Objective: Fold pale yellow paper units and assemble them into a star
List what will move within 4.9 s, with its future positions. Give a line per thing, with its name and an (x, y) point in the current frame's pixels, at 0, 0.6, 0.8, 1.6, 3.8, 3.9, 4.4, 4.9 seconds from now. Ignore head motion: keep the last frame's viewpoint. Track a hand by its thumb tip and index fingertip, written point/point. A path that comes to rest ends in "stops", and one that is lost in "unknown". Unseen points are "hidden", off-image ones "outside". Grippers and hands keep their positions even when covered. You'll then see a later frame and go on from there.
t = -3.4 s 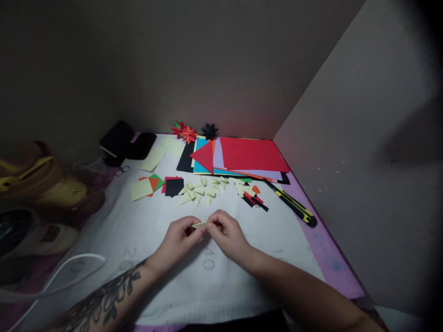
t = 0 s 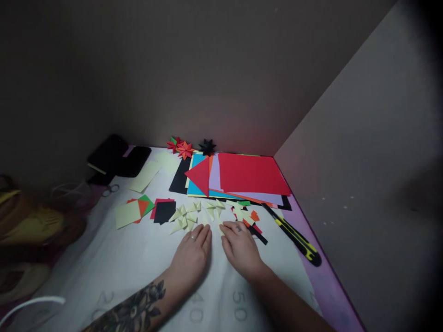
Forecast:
pale yellow folded paper unit: (220, 228) (220, 228) (200, 239) hidden (182, 242) (184, 244) (180, 258) (178, 257)
left hand: (201, 246)/(212, 233) (173, 221)/(177, 220) (176, 227)/(183, 228) (157, 211)/(161, 210) (184, 228)/(182, 235) (169, 214)/(169, 220) (126, 158)/(103, 145) (121, 160)/(105, 149)
right hand: (225, 236)/(217, 227) (223, 238)/(215, 233) (213, 248)/(203, 244) (195, 261)/(185, 259) (189, 234)/(190, 241) (190, 235)/(191, 242) (186, 241)/(186, 248) (184, 244)/(184, 252)

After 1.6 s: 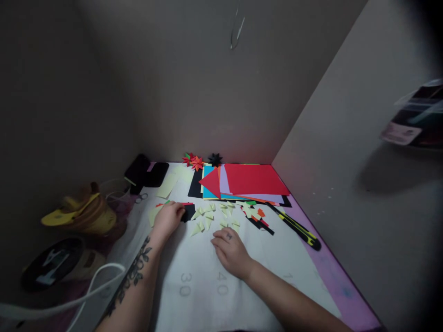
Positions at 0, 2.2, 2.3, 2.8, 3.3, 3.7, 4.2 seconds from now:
pale yellow folded paper unit: hidden (211, 224) (212, 226) (211, 234) (209, 233) (208, 236) (210, 232)
left hand: (183, 210)/(185, 211) (207, 220)/(206, 226) (195, 210)/(195, 215) (155, 171)/(139, 162) (151, 173)/(139, 165) (160, 174)/(148, 170) (161, 172)/(145, 166)
right hand: (218, 245)/(211, 244) (211, 225)/(212, 231) (212, 226)/(213, 231) (210, 230)/(211, 235) (208, 233)/(209, 238) stops

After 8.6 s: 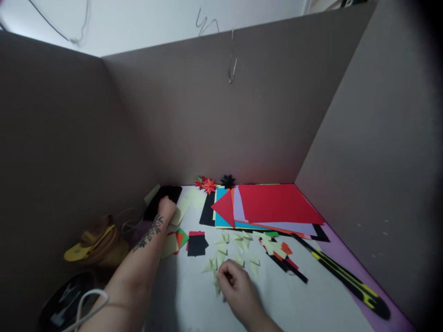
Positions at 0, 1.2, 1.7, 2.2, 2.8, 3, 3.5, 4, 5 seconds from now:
pale yellow folded paper unit: (217, 282) (216, 286) (216, 285) (218, 283) (216, 283) (215, 285) (216, 284) (216, 283) (227, 273)
flat black case: (152, 196) (153, 194) (157, 188) (155, 186) (153, 191) stops
left hand: (176, 200)/(172, 197) (172, 203)/(169, 198) (164, 198)/(160, 194) (162, 194)/(158, 189) (170, 193)/(168, 188) (174, 197)/(171, 191) (179, 200)/(177, 196) (180, 195)/(177, 191) (226, 258)/(224, 264)
right hand: (220, 274)/(222, 282) (220, 275)/(221, 283) (220, 276)/(221, 284) (221, 274)/(222, 282) (220, 276)/(220, 284) (219, 276)/(221, 285) (219, 276)/(221, 284) (220, 277)/(220, 283) (228, 263)/(232, 271)

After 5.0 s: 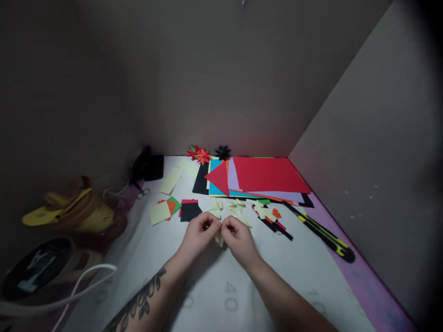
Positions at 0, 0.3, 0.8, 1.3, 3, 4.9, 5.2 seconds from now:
pale yellow folded paper unit: (220, 235) (220, 238) (220, 234) (219, 232) (223, 225) (226, 221) (222, 220)
left hand: (220, 222)/(218, 227) (219, 223)/(217, 229) (214, 220)/(213, 226) (218, 219)/(216, 227) (157, 173)/(133, 166) unknown

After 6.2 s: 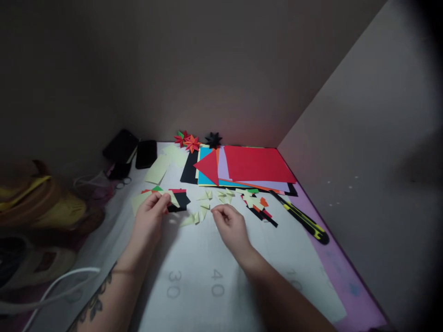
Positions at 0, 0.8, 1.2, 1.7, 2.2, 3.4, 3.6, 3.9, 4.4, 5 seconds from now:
pale yellow folded paper unit: (172, 198) (183, 220) (207, 228) (208, 222) (205, 224) (206, 223) (206, 224) (207, 224) (205, 226) (204, 227)
pale yellow folded paper unit: (189, 220) (195, 222) (216, 214) (213, 214) (215, 216) (212, 219) (211, 219) (210, 220) stops
left hand: (173, 196)/(171, 205) (184, 214)/(177, 223) (207, 227)/(206, 234) (206, 224)/(205, 229) (203, 219)/(201, 221) (204, 220)/(201, 222) (204, 219)/(200, 222) (204, 219)/(200, 225) stops
right hand: (214, 212)/(210, 216) (197, 224)/(195, 226) (212, 219)/(216, 202) (216, 213)/(219, 218) (220, 218)/(220, 225) (216, 219)/(217, 227) (214, 220)/(214, 228) (213, 220)/(214, 229) (212, 221)/(213, 230) (211, 223)/(213, 230)

